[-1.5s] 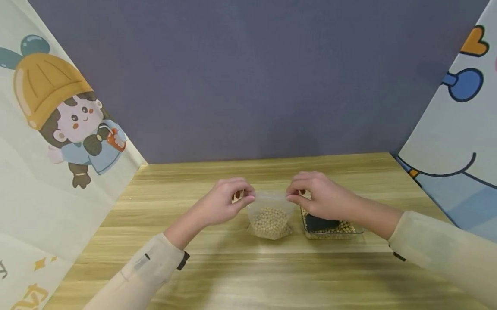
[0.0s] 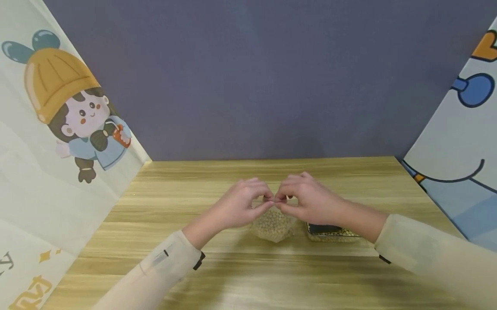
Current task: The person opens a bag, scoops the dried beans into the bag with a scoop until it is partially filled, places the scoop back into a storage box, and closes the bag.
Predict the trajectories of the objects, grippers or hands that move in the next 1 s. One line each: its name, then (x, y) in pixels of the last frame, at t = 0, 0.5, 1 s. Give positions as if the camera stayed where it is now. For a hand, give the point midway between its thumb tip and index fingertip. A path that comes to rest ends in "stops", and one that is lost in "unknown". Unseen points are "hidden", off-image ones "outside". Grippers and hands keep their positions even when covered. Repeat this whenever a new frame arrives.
left hand: (276, 205) (264, 209) (265, 204)
right hand: (281, 209) (293, 210) (301, 204)

